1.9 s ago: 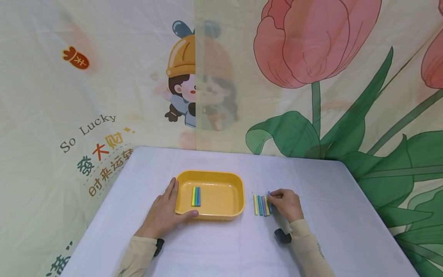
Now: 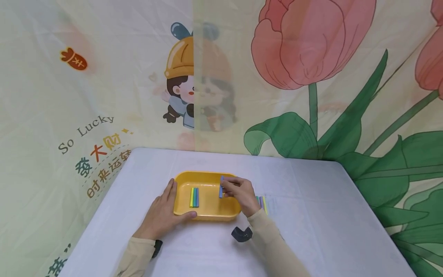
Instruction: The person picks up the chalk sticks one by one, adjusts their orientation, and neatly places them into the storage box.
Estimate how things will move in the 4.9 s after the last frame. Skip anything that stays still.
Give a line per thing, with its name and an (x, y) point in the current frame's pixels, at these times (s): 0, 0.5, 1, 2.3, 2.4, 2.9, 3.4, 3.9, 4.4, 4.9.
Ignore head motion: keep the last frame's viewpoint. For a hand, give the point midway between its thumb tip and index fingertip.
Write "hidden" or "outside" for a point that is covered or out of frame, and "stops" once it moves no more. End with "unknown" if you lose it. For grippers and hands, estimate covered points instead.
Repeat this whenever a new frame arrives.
blue chalk stick: (221, 187) (207, 184) (203, 191) (201, 198) stops
right hand: (219, 182) (206, 179) (200, 187) (198, 195) (199, 195) (202, 194) (212, 193) (234, 188) (256, 194) (267, 203)

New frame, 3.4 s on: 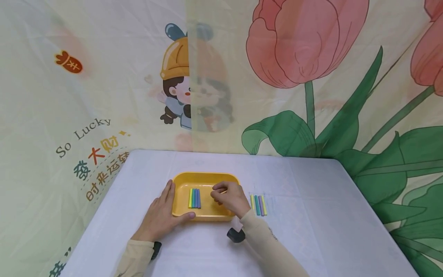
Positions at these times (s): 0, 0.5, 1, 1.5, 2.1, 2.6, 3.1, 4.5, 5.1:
yellow chalk stick: (264, 205) (264, 205) (264, 205) (264, 205) (264, 204) (262, 204) (262, 204) (251, 196) (234, 191)
right hand: (210, 193) (232, 188) (255, 194) (265, 202) (265, 203) (263, 203) (262, 203) (249, 193) (233, 188)

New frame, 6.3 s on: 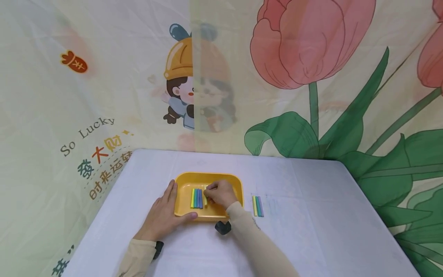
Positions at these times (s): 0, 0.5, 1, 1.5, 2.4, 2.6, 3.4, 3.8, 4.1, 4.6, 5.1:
right hand: (203, 193) (200, 196) (202, 195) (210, 194) (262, 198) (262, 202) (260, 202) (259, 202) (259, 203) (258, 202) (254, 195)

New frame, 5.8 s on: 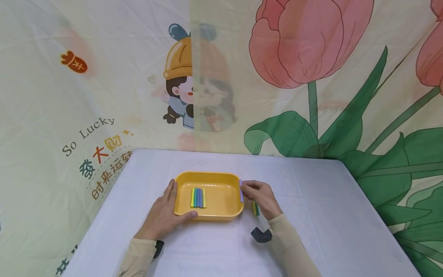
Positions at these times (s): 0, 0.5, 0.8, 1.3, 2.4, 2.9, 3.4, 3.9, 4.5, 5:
purple chalk stick: (242, 191) (228, 185) (217, 185) (210, 192) (206, 198) stops
right hand: (239, 186) (226, 181) (214, 182) (208, 189) (205, 195) (209, 193) (215, 190) (237, 189) (257, 200) (257, 203)

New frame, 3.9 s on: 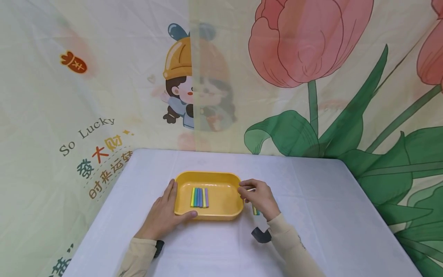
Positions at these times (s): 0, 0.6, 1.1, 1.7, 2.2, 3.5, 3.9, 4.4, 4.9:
teal chalk stick: (258, 211) (258, 211) (256, 204) (255, 204) (256, 204) (233, 189) (220, 188) (212, 193) (209, 198)
right hand: (237, 188) (257, 199) (257, 202) (256, 202) (255, 202) (232, 184) (219, 183) (210, 190) (207, 194)

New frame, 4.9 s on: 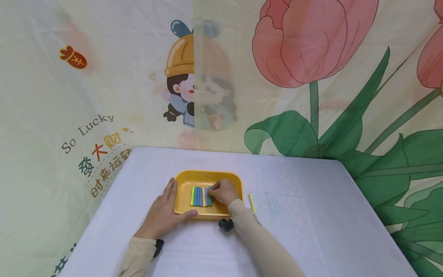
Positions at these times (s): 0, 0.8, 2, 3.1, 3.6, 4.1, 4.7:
yellow chalk stick: (252, 202) (252, 202) (252, 202) (252, 203) (250, 204) (247, 203) (246, 195)
right hand: (207, 193) (208, 191) (249, 190) (251, 202) (249, 202) (244, 199) (245, 190)

